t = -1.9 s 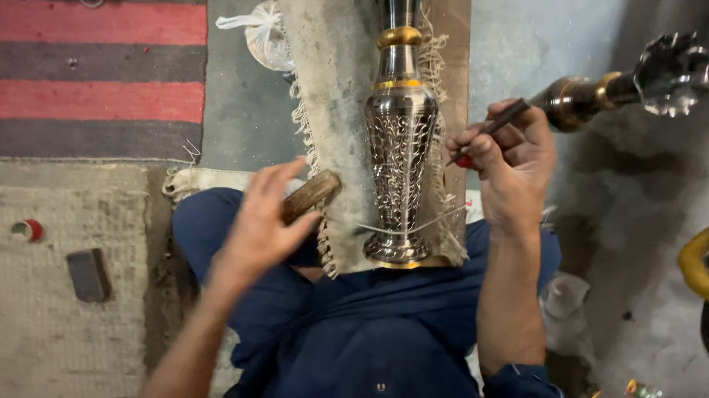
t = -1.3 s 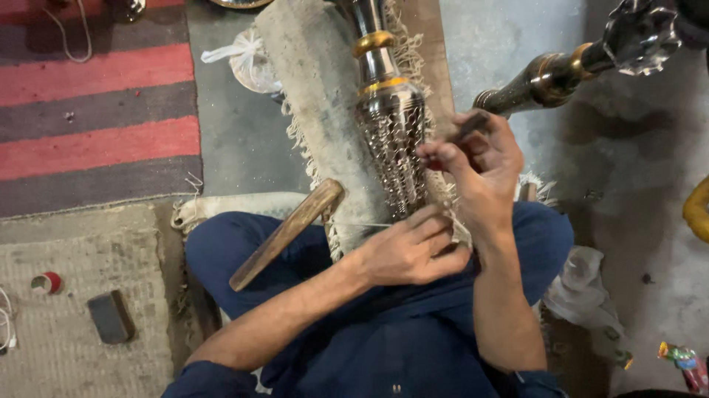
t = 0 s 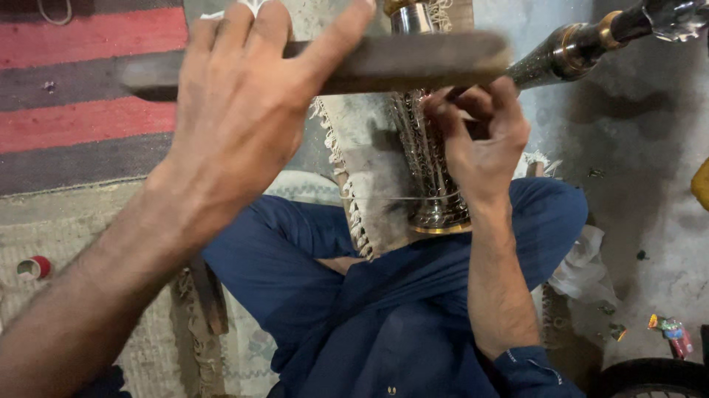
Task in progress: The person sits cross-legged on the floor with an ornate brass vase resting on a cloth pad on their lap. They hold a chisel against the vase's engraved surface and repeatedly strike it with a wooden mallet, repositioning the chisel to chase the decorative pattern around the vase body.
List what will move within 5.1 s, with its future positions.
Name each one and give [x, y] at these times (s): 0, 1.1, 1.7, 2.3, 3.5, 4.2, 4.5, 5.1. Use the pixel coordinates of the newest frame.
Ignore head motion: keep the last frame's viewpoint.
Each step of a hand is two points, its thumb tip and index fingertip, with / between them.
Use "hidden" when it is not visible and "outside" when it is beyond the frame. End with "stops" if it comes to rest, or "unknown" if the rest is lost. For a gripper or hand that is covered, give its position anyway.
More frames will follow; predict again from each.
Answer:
wooden mallet stick: [316, 66] [336, 49] [378, 35] [347, 77] [400, 44] [412, 31] [380, 33] [404, 21]
dark metal chisel: [452, 95] [455, 93] [457, 92] [474, 91] [465, 93] [464, 92] [462, 97] [467, 93]
left hand: [293, 61]/outside [306, 59]/[363, 5] [323, 63]/outside [343, 120]/[352, 53] [339, 91]/outside [336, 59]/outside [333, 48]/outside [337, 43]/outside
right hand: [437, 102]/[457, 88] [443, 98]/[463, 80] [447, 102]/[471, 75] [457, 97]/[480, 72] [449, 101]/[472, 80] stops

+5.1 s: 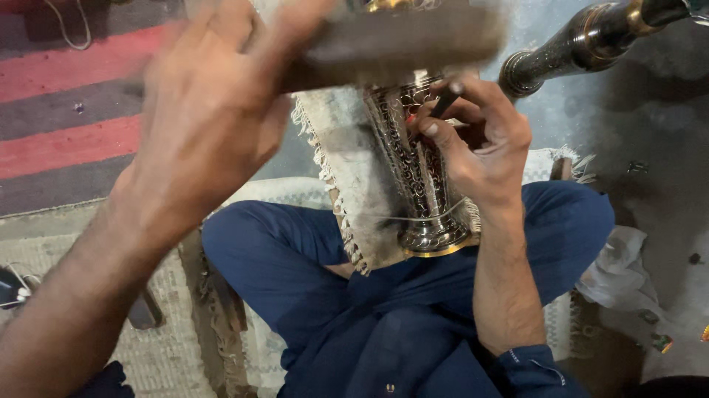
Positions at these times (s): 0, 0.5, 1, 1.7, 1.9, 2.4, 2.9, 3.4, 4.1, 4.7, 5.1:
wooden mallet stick: [327, 55] [294, 97] [312, 104] [344, 64] [350, 61] [328, 73] [358, 22] [368, 18] [283, 145] [260, 153] [315, 104]
dark metal chisel: [441, 106] [458, 97] [437, 105] [440, 100] [439, 102] [442, 105] [443, 104] [454, 105] [509, 79] [439, 93] [432, 92]
left hand: [270, 76]/[324, 7] [315, 139]/[303, 64] [316, 141]/[303, 86] [293, 100]/[343, 15] [299, 104]/[351, 1] [288, 76]/[355, 14] [325, 83]/outside [324, 97]/outside [289, 185]/[274, 135] [320, 196]/[300, 154] [300, 162]/[290, 78]
right hand: [426, 120]/[441, 93] [441, 108]/[457, 82] [426, 117]/[438, 82] [432, 113]/[442, 82] [429, 115]/[437, 87] [436, 117]/[443, 77] [440, 117]/[449, 69] [445, 119]/[456, 83] [500, 84]/[515, 55] [434, 114]/[435, 61] [428, 117]/[427, 69]

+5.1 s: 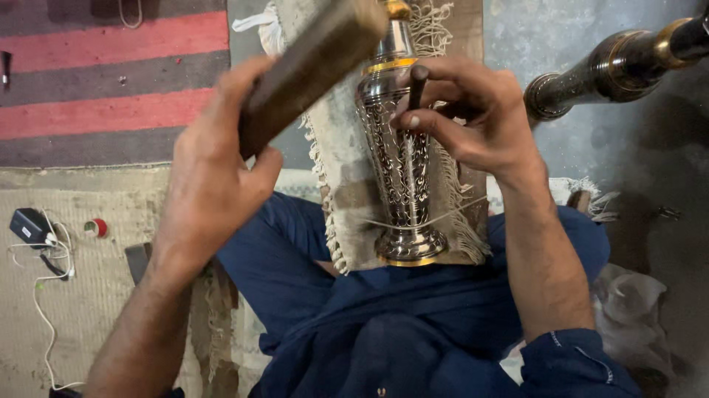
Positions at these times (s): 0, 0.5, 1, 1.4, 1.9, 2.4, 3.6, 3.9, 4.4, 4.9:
wooden mallet stick: [286, 94] [309, 68] [298, 81] [301, 73] [299, 62] [297, 48] [275, 182] [285, 204] [272, 218] [283, 213]
dark metal chisel: [414, 97] [414, 97] [414, 103] [417, 99] [418, 98] [429, 94] [541, 57] [498, 79] [472, 87] [371, 98]
left hand: [269, 148]/[257, 65] [275, 120]/[279, 21] [269, 103]/[290, 17] [272, 95]/[298, 5] [275, 103]/outside [272, 110]/[284, 2] [266, 216]/[270, 167] [325, 218]/[315, 168] [447, 274]/[456, 267] [299, 222]/[285, 183]
right hand: [409, 122]/[410, 73] [409, 119]/[409, 77] [412, 117]/[411, 86] [417, 118]/[414, 71] [418, 120]/[416, 72] [423, 118]/[422, 64] [530, 68]/[543, 39] [487, 88]/[499, 50] [460, 104]/[463, 63] [382, 116]/[359, 62]

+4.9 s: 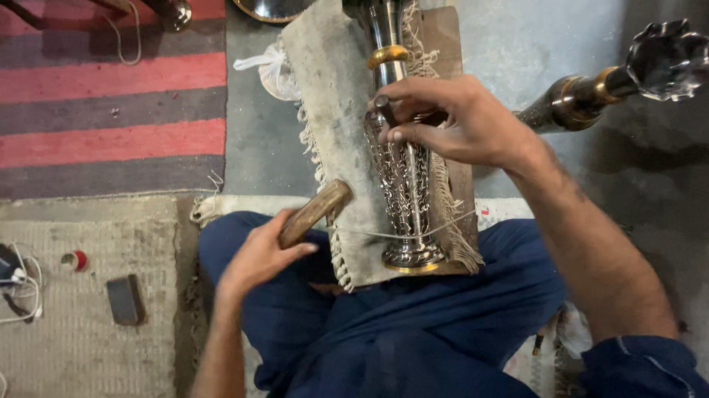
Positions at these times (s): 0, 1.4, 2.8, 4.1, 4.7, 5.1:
wooden mallet stick: [297, 227] [292, 125] [281, 121] [269, 153] [300, 233] [287, 241]
dark metal chisel: [389, 119] [388, 115] [391, 118] [457, 93] [466, 115] [456, 111]
left hand: [310, 236]/[296, 201] [283, 154]/[287, 99] [274, 155]/[281, 92] [324, 184]/[295, 137] [295, 251]/[300, 209] [381, 267]/[426, 260]
right hand: [397, 134]/[380, 91] [396, 133]/[381, 95] [398, 135]/[380, 96] [444, 104]/[463, 76] [455, 118]/[477, 93] [445, 114]/[468, 85]

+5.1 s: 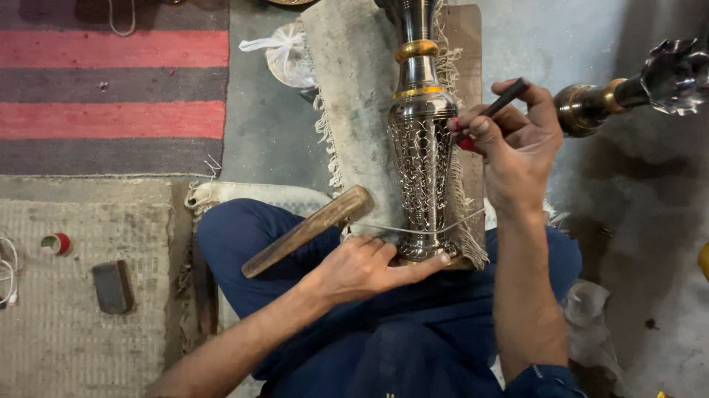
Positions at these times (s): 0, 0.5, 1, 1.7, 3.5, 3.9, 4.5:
wooden mallet stick: [307, 232] [313, 233] [307, 162] [348, 27] [389, 20] [347, 24] [313, 109]
dark metal chisel: [487, 113] [476, 104] [471, 109] [463, 108] [466, 105] [461, 105] [452, 114]
left hand: [400, 262]/[449, 256] [353, 240]/[366, 206] [307, 201]/[298, 165] [363, 42]/outside [340, 46]/outside [336, 21]/outside [348, 153]/[336, 104]
right hand: [478, 114]/[500, 88] [463, 108]/[486, 80] [450, 112]/[478, 96] [446, 116]/[473, 93] [452, 108]/[477, 87] [450, 110]/[471, 89] [439, 122]/[461, 92]

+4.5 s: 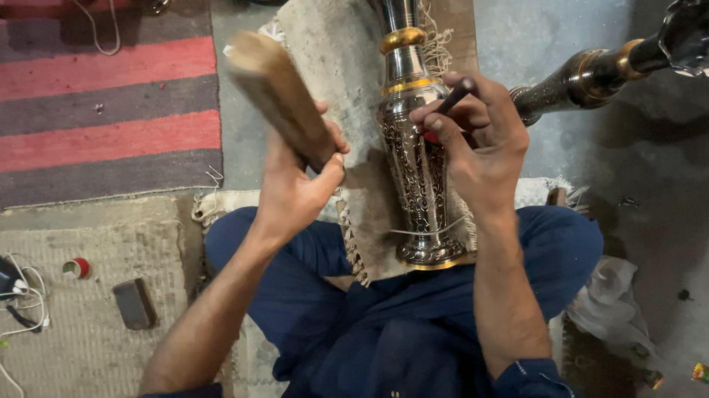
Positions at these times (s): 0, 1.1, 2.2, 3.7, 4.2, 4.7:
wooden mallet stick: [294, 116] [331, 69] [343, 51] [291, 125] [354, 74] [343, 13]
dark metal chisel: [444, 106] [442, 108] [440, 106] [481, 92] [464, 92] [459, 95]
left hand: [337, 158]/[318, 107] [295, 87]/[347, 8] [283, 73]/[341, 14] [336, 166]/[317, 106] [322, 133]/[323, 63] [342, 28]/outside
right hand: [431, 115]/[452, 81] [432, 117]/[455, 89] [431, 116]/[445, 89] [469, 98]/[495, 64] [449, 99]/[477, 75] [446, 102]/[474, 75]

